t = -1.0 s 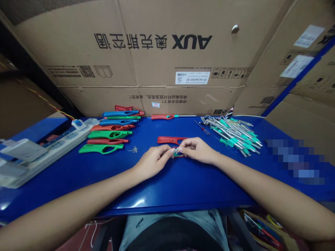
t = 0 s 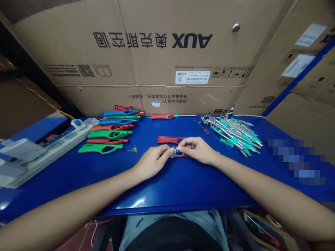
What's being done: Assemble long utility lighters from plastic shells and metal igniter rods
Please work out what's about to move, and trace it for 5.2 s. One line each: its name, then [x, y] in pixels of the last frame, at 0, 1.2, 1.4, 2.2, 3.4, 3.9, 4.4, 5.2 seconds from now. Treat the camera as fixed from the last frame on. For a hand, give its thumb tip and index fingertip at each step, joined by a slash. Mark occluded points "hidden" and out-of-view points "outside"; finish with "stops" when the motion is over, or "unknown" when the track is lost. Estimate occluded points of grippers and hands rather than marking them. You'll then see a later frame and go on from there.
left hand: [174, 150]/[172, 158] [174, 148]/[171, 158] [173, 148]/[171, 155] [168, 151]/[166, 149] [168, 155]/[169, 154] [169, 154]/[169, 154] [171, 154]/[168, 154] [170, 159]/[181, 154]
right hand: [176, 150]/[178, 151] [176, 149]/[179, 151] [177, 145]/[178, 147] [181, 143]/[181, 145] [185, 155]/[172, 151] [184, 155]/[172, 152] [184, 156]/[172, 153] [187, 154]/[187, 153]

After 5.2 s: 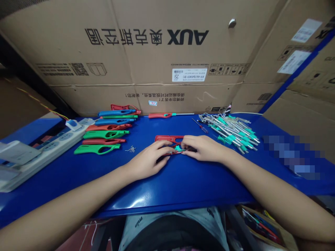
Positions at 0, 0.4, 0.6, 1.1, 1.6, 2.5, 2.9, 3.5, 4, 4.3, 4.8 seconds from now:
red lighter shell cover: [170, 139] [170, 139] [170, 139] [170, 139] [170, 139] [171, 139] [174, 138] [173, 142] [170, 148] stops
left hand: [168, 158]/[179, 153] [168, 160]/[180, 153] [168, 160]/[179, 153] [168, 160]/[179, 152] [168, 160]/[179, 153] [167, 159]/[179, 154] [165, 150]/[172, 145] [166, 150]/[171, 141] [163, 155]/[167, 150] stops
right hand: [184, 153]/[185, 151] [185, 151]/[185, 152] [184, 151]/[184, 151] [186, 150]/[184, 150] [188, 149]/[187, 152] [188, 143]/[181, 143] [188, 141]/[188, 141] [184, 136]/[181, 135] [181, 152]/[176, 145] stops

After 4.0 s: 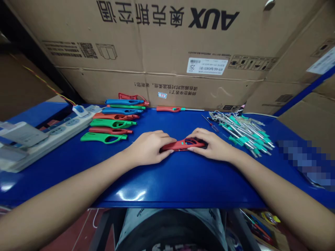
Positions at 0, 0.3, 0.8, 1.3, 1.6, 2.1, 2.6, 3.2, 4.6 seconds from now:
red lighter body with igniter rod: [181, 149] [180, 149] [180, 148] [181, 148] [181, 145] [181, 140] [179, 137] [181, 140] [180, 143]
red lighter shell cover: [181, 144] [180, 146] [180, 145] [181, 145] [181, 142] [181, 138] [179, 136] [181, 138] [180, 142]
left hand: [171, 151]/[176, 145] [171, 152]/[174, 146] [172, 151]/[175, 145] [170, 152]/[174, 147] [172, 147]/[175, 141] [174, 143]/[176, 139] [172, 133]/[173, 140] [174, 134]/[176, 140] [176, 148]/[178, 143]
right hand: [191, 149]/[185, 141] [190, 151]/[185, 142] [190, 151]/[186, 142] [188, 152]/[185, 143] [192, 148]/[188, 141] [193, 142]/[193, 138] [199, 137]/[191, 129] [200, 138]/[194, 137] [193, 145]/[189, 142]

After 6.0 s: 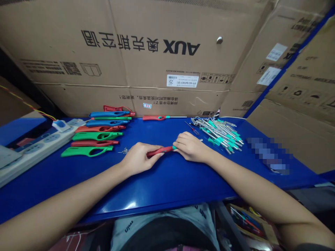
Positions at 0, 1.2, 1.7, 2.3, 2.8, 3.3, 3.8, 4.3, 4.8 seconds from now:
red lighter body with igniter rod: [160, 151] [175, 156] [174, 160] [172, 159] [172, 159] [175, 157] stops
red lighter shell cover: [160, 149] [175, 155] [174, 158] [172, 158] [172, 157] [175, 155] stops
small red-handled screwdriver: [193, 129] [182, 129] [140, 148] [143, 142] [147, 139] [171, 127] [170, 130] stops
tiny silver screw: hidden hidden hidden [124, 142] [131, 139] [154, 133] [155, 137] [151, 135] [152, 137]
left hand: [163, 155]/[166, 150] [163, 162]/[172, 153] [166, 168]/[173, 157] [164, 168]/[173, 157] [165, 167]/[172, 157] [158, 142]/[157, 133] [156, 140]/[156, 138] [148, 135]/[153, 132] [150, 136]/[155, 134]
right hand: [173, 150]/[173, 148] [186, 130]/[181, 128] [148, 145]/[146, 146] [151, 140]/[151, 141] [156, 137]/[156, 138] [179, 119]/[177, 123] [178, 121]/[176, 125] [177, 121]/[173, 126] [176, 122]/[173, 128]

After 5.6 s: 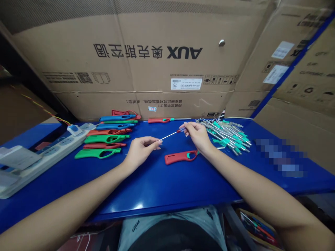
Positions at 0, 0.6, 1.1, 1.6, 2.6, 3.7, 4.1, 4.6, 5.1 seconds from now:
small red-handled screwdriver: [177, 132] [179, 133] [178, 135] [179, 134] [171, 144] stops
tiny silver screw: [160, 140] [164, 146] [165, 149] [166, 149] hidden hidden hidden hidden hidden
left hand: [163, 142]/[161, 143] [166, 149]/[165, 148] [167, 151]/[166, 152] [168, 152]/[167, 153] [174, 165]/[172, 152] [170, 164]/[171, 160] stops
right hand: [184, 122]/[180, 129] [182, 119]/[182, 130] [180, 121]/[181, 133] [182, 120]/[182, 131] [173, 144]/[167, 129] [171, 143]/[163, 135] [170, 146]/[165, 139] [173, 143]/[162, 133] [170, 141]/[165, 138]

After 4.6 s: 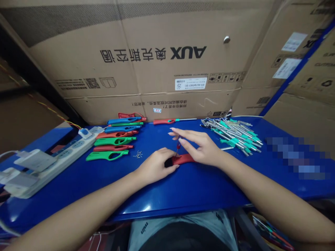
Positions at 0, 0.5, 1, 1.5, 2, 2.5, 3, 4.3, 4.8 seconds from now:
red lighter body with igniter rod: [183, 160] [183, 160] [185, 159] [183, 159] [183, 159] [183, 159] [182, 160] [167, 137] [164, 126]
red lighter shell cover: [183, 158] [183, 158] [185, 158] [183, 158] [183, 158] [183, 158] [182, 159] [167, 136] [163, 125]
small red-handled screwdriver: [178, 146] [177, 146] [180, 144] [176, 145] [175, 145] [174, 145] [174, 148] [206, 125] [201, 127]
left hand: [178, 166]/[181, 160] [178, 166]/[180, 160] [178, 166]/[180, 160] [179, 166]/[179, 159] [179, 166]/[178, 160] [180, 166]/[177, 161] [180, 165]/[177, 163] [156, 141]/[160, 137] [154, 129]/[158, 125]
right hand: [180, 144]/[169, 134] [177, 142]/[172, 139] [175, 142]/[176, 137] [176, 143]/[168, 138] [178, 139]/[164, 133] [177, 141]/[164, 137] [177, 146]/[162, 140] [204, 124]/[200, 124] [204, 135]/[199, 134]

